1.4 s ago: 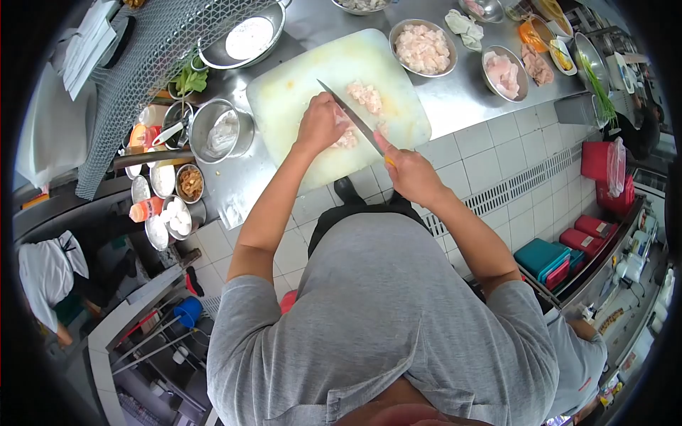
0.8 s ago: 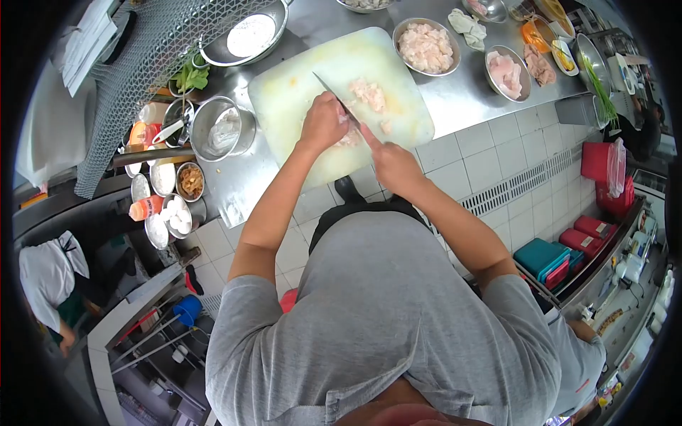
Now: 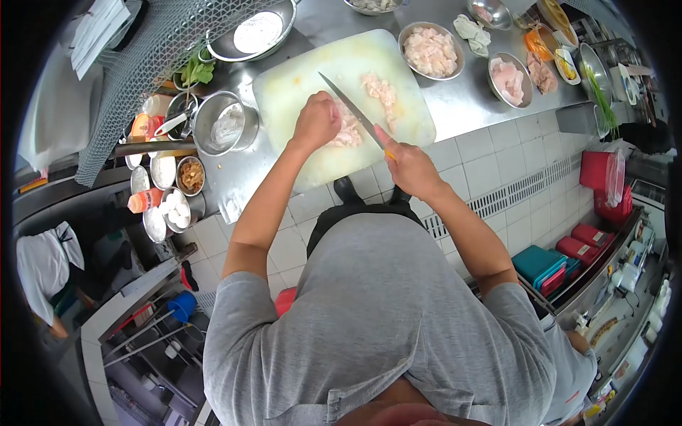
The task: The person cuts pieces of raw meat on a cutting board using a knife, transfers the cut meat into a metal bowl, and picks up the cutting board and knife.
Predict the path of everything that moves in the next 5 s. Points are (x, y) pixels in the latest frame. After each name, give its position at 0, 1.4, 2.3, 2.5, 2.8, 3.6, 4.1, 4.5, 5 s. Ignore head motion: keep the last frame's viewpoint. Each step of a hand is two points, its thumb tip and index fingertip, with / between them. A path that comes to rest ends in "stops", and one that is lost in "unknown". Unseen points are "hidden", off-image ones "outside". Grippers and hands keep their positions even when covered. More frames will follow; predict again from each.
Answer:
kitchen knife with yellow handle: (361, 117) (365, 120) (376, 114) (380, 103) (375, 105) (367, 107) (363, 119) (376, 115) (355, 126)
bunch of raw meat strips: (345, 129) (345, 134) (333, 130) (338, 133) (329, 127) (329, 127) (329, 127) (329, 126) (335, 130)
left hand: (337, 121)/(332, 118) (338, 128)/(332, 119) (358, 111)/(349, 108) (355, 106)/(346, 106) (319, 99)/(313, 98) (316, 106)/(313, 104) (325, 110)/(319, 106) (326, 105)/(318, 98) (335, 124)/(327, 114)
right hand: (392, 160)/(379, 126) (398, 152)/(383, 125) (402, 154)/(395, 121) (403, 147)/(395, 115) (402, 155)/(392, 121) (403, 161)/(388, 122) (400, 170)/(384, 135) (406, 164)/(394, 130) (396, 170)/(377, 135)

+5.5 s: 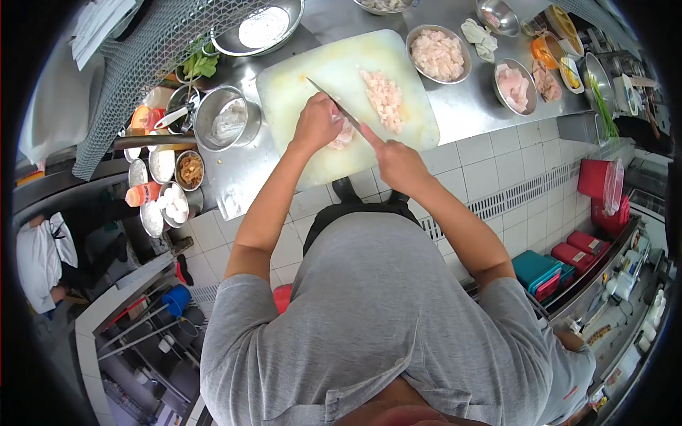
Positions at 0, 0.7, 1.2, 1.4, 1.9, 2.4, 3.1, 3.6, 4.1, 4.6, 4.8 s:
kitchen knife with yellow handle: (348, 116) (352, 122) (334, 95) (359, 83) (377, 111) (387, 113) (386, 110) (377, 101) (367, 118) (380, 108) (365, 120)
left hand: (339, 121)/(333, 114) (338, 122)/(330, 116) (341, 122)/(337, 117) (341, 123)/(338, 119) (328, 111)/(320, 104) (341, 98)/(339, 93) (340, 102)/(339, 86) (336, 105)/(331, 94) (317, 106)/(314, 99) (308, 112)/(306, 106) (307, 111)/(305, 105)
right hand: (389, 161)/(368, 126) (395, 165)/(372, 132) (364, 134)/(347, 103) (380, 122)/(367, 91) (401, 150)/(391, 118) (408, 154)/(403, 119) (408, 158)/(403, 122) (404, 166)/(394, 123) (403, 166)/(385, 130) (411, 160)/(395, 123) (403, 163)/(385, 127)

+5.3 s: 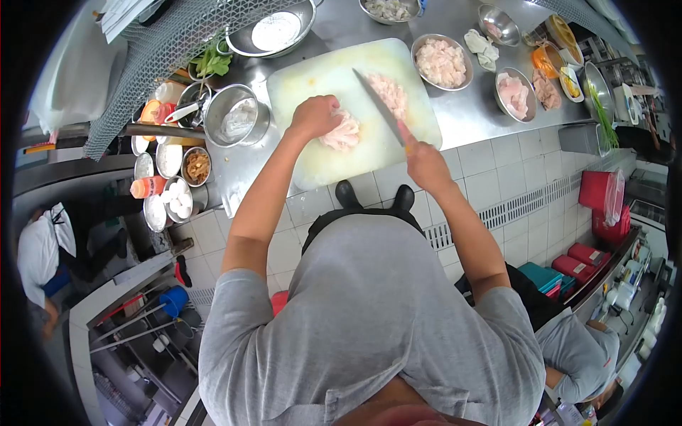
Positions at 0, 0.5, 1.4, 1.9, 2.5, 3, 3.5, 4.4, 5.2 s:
kitchen knife with yellow handle: (387, 114) (397, 122) (395, 119) (391, 105) (389, 116) (380, 131) (378, 132) (393, 120) (390, 136)
left hand: (335, 119)/(333, 112) (334, 119)/(334, 112) (355, 93)/(354, 86) (345, 102)/(353, 90) (330, 102)/(332, 98) (318, 110)/(321, 106) (314, 109)/(314, 103) (350, 108)/(348, 100) (341, 110)/(339, 105)
right hand: (413, 159)/(401, 125) (419, 171)/(408, 136) (422, 167)/(411, 131) (408, 165)/(407, 127) (413, 178)/(406, 136) (408, 179)/(396, 140) (406, 176)/(393, 140) (414, 166)/(408, 132) (413, 181)/(407, 145)

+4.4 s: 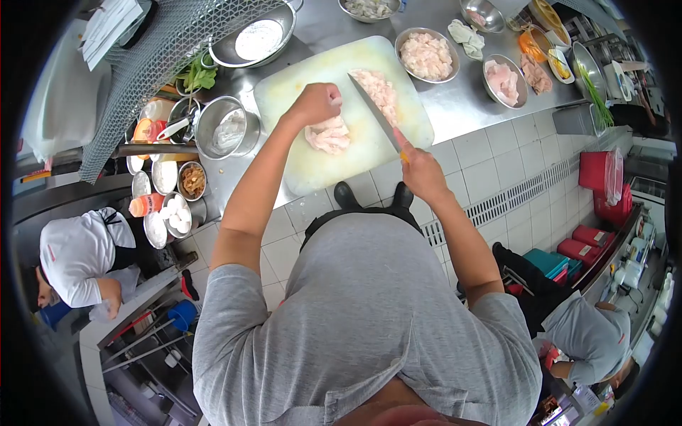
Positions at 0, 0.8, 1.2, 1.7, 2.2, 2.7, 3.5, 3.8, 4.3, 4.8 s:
kitchen knife with yellow handle: (382, 118) (380, 134) (387, 127) (378, 106) (371, 111) (366, 127) (372, 108) (374, 118) (367, 109) (367, 123)
left hand: (338, 110)/(336, 102) (330, 113)/(327, 108) (356, 104)/(351, 95) (335, 113)/(328, 107) (327, 115)/(323, 110) (319, 113)/(319, 109) (335, 112)/(331, 102) (325, 116)/(320, 107) (307, 120)/(304, 113) (317, 123)/(314, 112)
right hand: (407, 163)/(398, 129) (407, 178)/(397, 142) (410, 181)/(405, 142) (401, 171)/(396, 131) (400, 171)/(389, 132) (400, 169)/(384, 135) (401, 162)/(388, 122) (408, 169)/(391, 129) (401, 167)/(384, 125) (402, 164)/(383, 130)

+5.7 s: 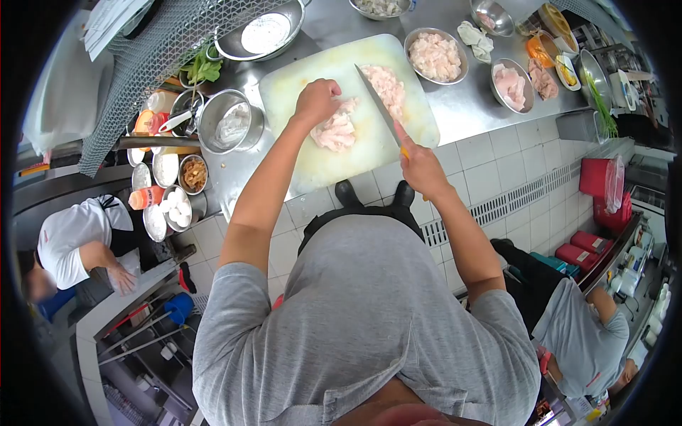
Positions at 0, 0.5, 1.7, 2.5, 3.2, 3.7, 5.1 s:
kitchen knife with yellow handle: (385, 114) (379, 104) (386, 121) (376, 109) (377, 108) (367, 128) (375, 106)
left hand: (339, 102)/(338, 95) (339, 102)/(336, 97) (341, 111)/(343, 98) (330, 109)/(329, 103) (314, 115)/(312, 111) (314, 118)/(311, 114) (331, 125)/(327, 118)
right hand: (405, 157)/(399, 121) (399, 157)/(396, 122) (405, 161)/(401, 130) (398, 160)/(392, 126) (406, 167)/(394, 129) (397, 171)/(385, 141) (400, 159)/(391, 125)

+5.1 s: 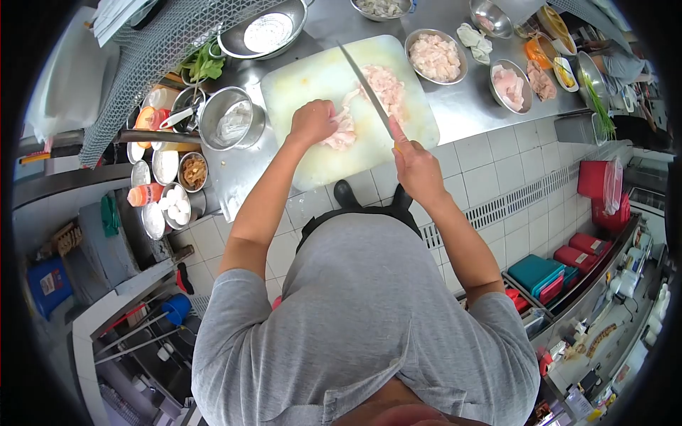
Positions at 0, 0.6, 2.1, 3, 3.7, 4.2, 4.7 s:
kitchen knife with yellow handle: (376, 103) (373, 108) (368, 120) (381, 114) (376, 121) (371, 115) (381, 115)
left hand: (332, 124)/(328, 117) (320, 124)/(317, 117) (308, 108)/(305, 105) (334, 120)/(332, 114) (312, 104)/(307, 101) (305, 109)/(302, 107) (341, 126)/(339, 120)
right hand: (400, 157)/(392, 122) (407, 161)/(392, 125) (400, 169)/(383, 133) (409, 154)/(399, 124) (408, 164)/(393, 132) (410, 173)/(394, 134) (418, 158)/(399, 124)

